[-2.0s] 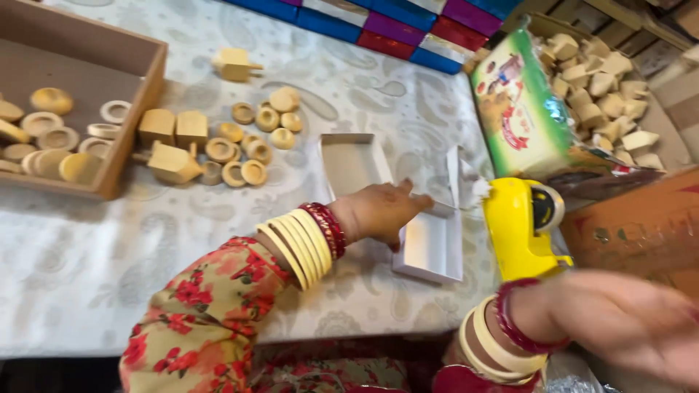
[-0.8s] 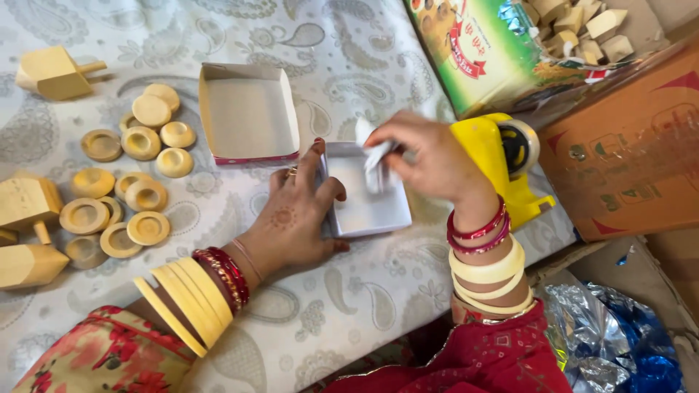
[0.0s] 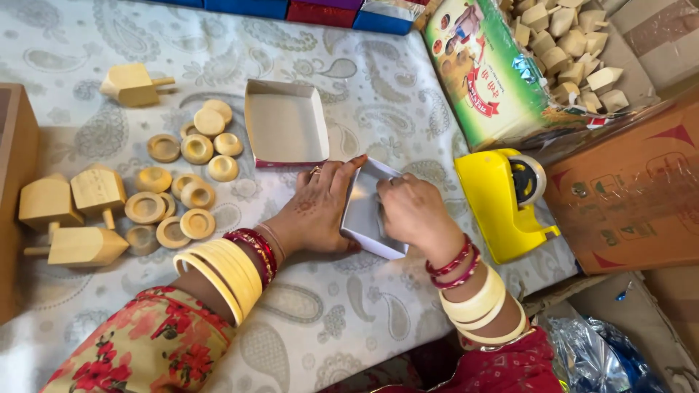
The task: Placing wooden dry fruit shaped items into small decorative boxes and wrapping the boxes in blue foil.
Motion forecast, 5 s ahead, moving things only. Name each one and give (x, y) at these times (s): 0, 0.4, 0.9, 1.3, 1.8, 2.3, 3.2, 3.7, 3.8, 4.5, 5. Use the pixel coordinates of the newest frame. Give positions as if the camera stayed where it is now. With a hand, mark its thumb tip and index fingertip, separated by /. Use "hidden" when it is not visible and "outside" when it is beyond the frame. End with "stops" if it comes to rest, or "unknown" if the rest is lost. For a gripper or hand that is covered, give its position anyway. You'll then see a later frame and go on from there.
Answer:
white cardboard box base: (375, 207) (384, 201) (391, 192) (389, 201) (395, 185) (381, 182) (330, 169) (337, 166) (341, 162) (350, 169) (364, 192)
white wiping cloth: hidden hidden hidden hidden hidden (457, 134) (356, 143) (371, 143) (348, 162) (378, 150) (387, 152)
left hand: (360, 248)/(361, 157) (357, 236)/(356, 181) (361, 215)/(357, 196) (363, 228)/(360, 192) (367, 218)/(358, 183) (384, 231)/(382, 218) (304, 169)/(305, 154) (305, 167)/(307, 156) (306, 169)/(308, 155) (329, 181)/(324, 159) (358, 226)/(358, 196)
right hand: (388, 202)/(387, 196) (363, 214)/(359, 204) (407, 186)/(404, 182) (376, 201)/(372, 195) (390, 203)/(395, 194) (486, 116)/(485, 108) (359, 168)/(349, 143) (369, 166)/(366, 156) (346, 198)/(336, 189) (375, 161)/(377, 141) (394, 190)/(377, 184)

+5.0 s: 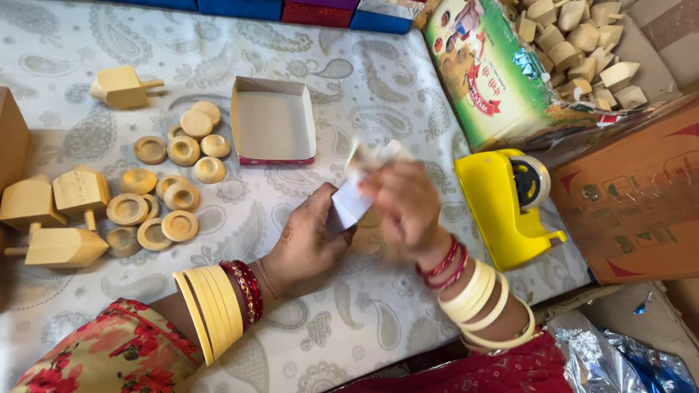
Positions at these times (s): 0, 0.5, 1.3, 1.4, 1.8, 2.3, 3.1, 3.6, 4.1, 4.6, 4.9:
white cardboard box base: (355, 199) (355, 205) (350, 238) (361, 236) (319, 163) (349, 218) (362, 155) (317, 205) (342, 209) (333, 198) (330, 198)
white wiping cloth: (375, 158) (374, 158) (375, 201) (389, 174) (353, 204) (351, 141) (357, 170) (360, 188) hidden hidden hidden
left hand: (347, 233)/(346, 203) (352, 235)/(350, 208) (353, 290)/(382, 240) (351, 273)/(373, 228) (331, 211)/(323, 166) (343, 233)/(357, 168) (348, 217)/(304, 125) (260, 153)/(335, 144) (345, 221)/(350, 151) (327, 240)/(328, 158) (316, 229)/(328, 152)
right hand: (379, 197)/(363, 190) (376, 198)/(364, 187) (352, 274)/(358, 253) (374, 236)/(380, 206) (356, 180)/(344, 152) (379, 194)/(372, 149) (382, 190)/(383, 161) (364, 210)/(366, 201) (353, 199)/(357, 193) (322, 245)/(311, 221) (324, 250)/(307, 234)

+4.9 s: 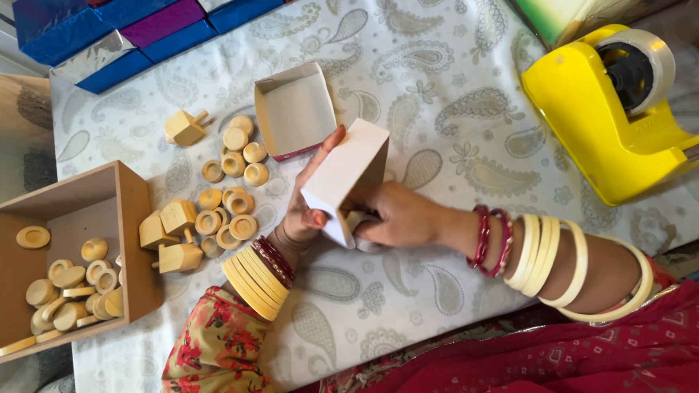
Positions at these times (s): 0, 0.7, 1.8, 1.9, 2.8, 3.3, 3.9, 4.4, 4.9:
white cardboard box base: (347, 180) (367, 205) (355, 189) (347, 186) (353, 156) (420, 95) (407, 88) stops
decorative box lid with pink edge: (295, 110) (295, 110) (295, 110) (295, 110) (295, 110) (300, 143) (369, 166) (362, 172) (354, 180)
white wiping cloth: hidden (353, 198) hidden hidden (421, 187) (473, 94) (325, 201) (335, 202) hidden
left hand: (323, 222)/(339, 130) (318, 195)/(373, 136) (339, 219)/(346, 133) (328, 217)/(337, 129) (328, 229)/(288, 144) (325, 185)/(315, 184) (313, 171)/(292, 145) (354, 232)/(310, 143) (349, 234)/(304, 140)
right hand: (358, 231)/(340, 219) (372, 204)/(378, 190) (377, 219)/(358, 208) (376, 218)/(358, 212) (396, 153)/(390, 151) (460, 72)/(475, 66) (343, 217)/(322, 194) (347, 211)/(336, 194) (356, 176)/(335, 170)

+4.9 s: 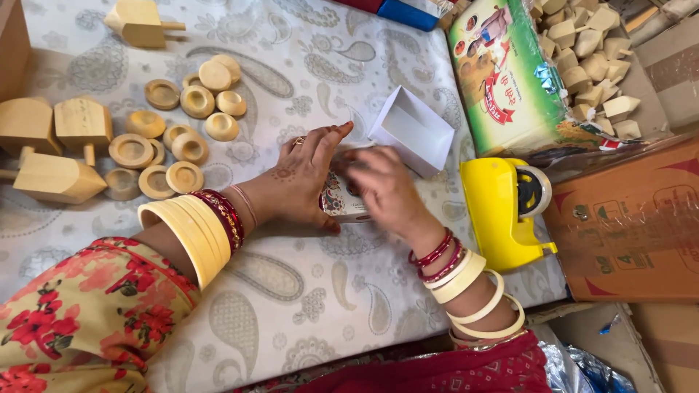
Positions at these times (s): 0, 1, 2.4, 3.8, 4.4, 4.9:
decorative box lid with pink edge: (347, 183) (356, 178) (338, 172) (375, 210) (419, 208) (459, 181)
left hand: (336, 233)/(346, 122) (334, 231)/(353, 133) (361, 234)/(362, 185) (358, 266)/(368, 238) (384, 265)/(409, 219) (335, 154)/(370, 132)
right hand: (364, 180)/(351, 165) (384, 218)/(378, 219) (386, 208)/(389, 195) (389, 172)/(385, 162) (406, 180)/(398, 171) (361, 221)/(356, 211)

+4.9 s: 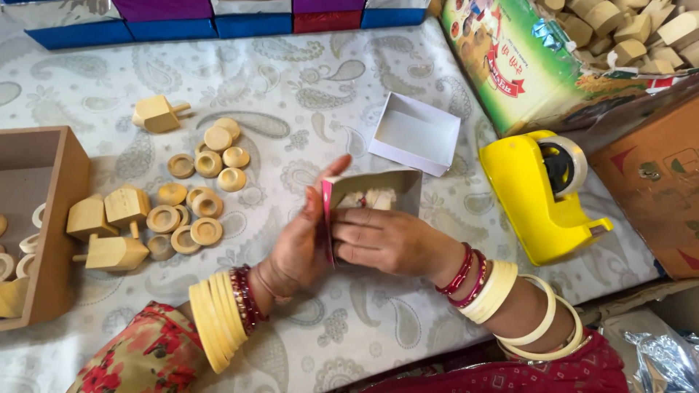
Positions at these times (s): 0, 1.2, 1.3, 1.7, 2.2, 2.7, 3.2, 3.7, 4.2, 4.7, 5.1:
white cardboard box base: (415, 133) (415, 133) (415, 133) (415, 133) (415, 133) (398, 132) (315, 264) (323, 226) stops
decorative box lid with pink edge: (371, 213) (348, 191) (341, 181) (338, 177) (286, 150) (298, 140) stops
white wiping cloth: (368, 201) (328, 195) (330, 208) (316, 246) (391, 229) (338, 252) stops
wooden spinning top: (156, 114) (156, 114) (156, 114) (156, 114) (156, 114) (156, 114) (147, 105) (284, 134) (313, 214) (293, 215) (295, 208)
left hand: (301, 189)/(340, 155) (343, 215)/(328, 160) (336, 208)/(319, 157) (329, 202)/(314, 154) (268, 146)/(238, 132) (241, 131)/(199, 94) (154, 129)/(146, 93) (282, 153)/(268, 112) (301, 221)/(309, 196) (156, 189)/(137, 152) (126, 224)/(111, 166)
right hand: (352, 243)/(343, 235) (381, 182)/(369, 168) (375, 191)/(365, 176) (350, 235)/(337, 219) (403, 190)/(408, 185) (394, 174)/(397, 152) (346, 288)/(339, 287) (354, 248)/(348, 232) (368, 208)/(367, 193) (355, 261)/(322, 216) (356, 254)/(322, 211)

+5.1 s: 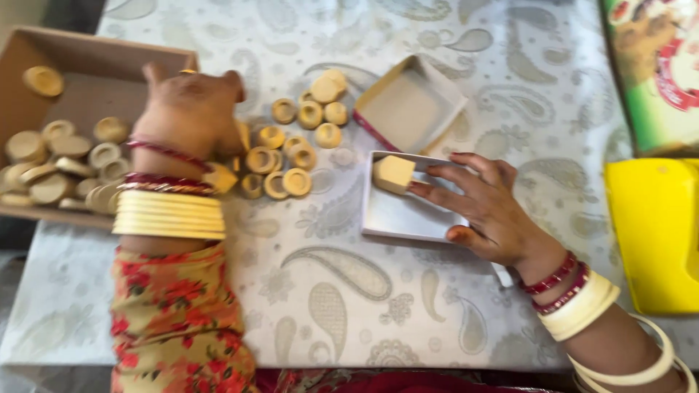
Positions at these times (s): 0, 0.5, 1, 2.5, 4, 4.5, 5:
wooden spinning top: (232, 137) (234, 137) (419, 177) (424, 203) (429, 207) stops
small round wooden piece: (335, 114) (335, 114) (335, 114) (335, 114) hidden (311, 116) hidden
left hand: (232, 151)/(230, 95) (249, 166)/(245, 111) (407, 202)/(435, 125) (393, 182)/(399, 171) (320, 127)/(336, 102) (302, 130)/(318, 106) (378, 223)/(387, 221)
right hand: (445, 238)/(414, 184) (479, 223)/(443, 173) (447, 226)/(457, 163) (418, 241)/(413, 203) (453, 205)/(469, 147) (447, 202)/(466, 146) (445, 200)/(463, 147)

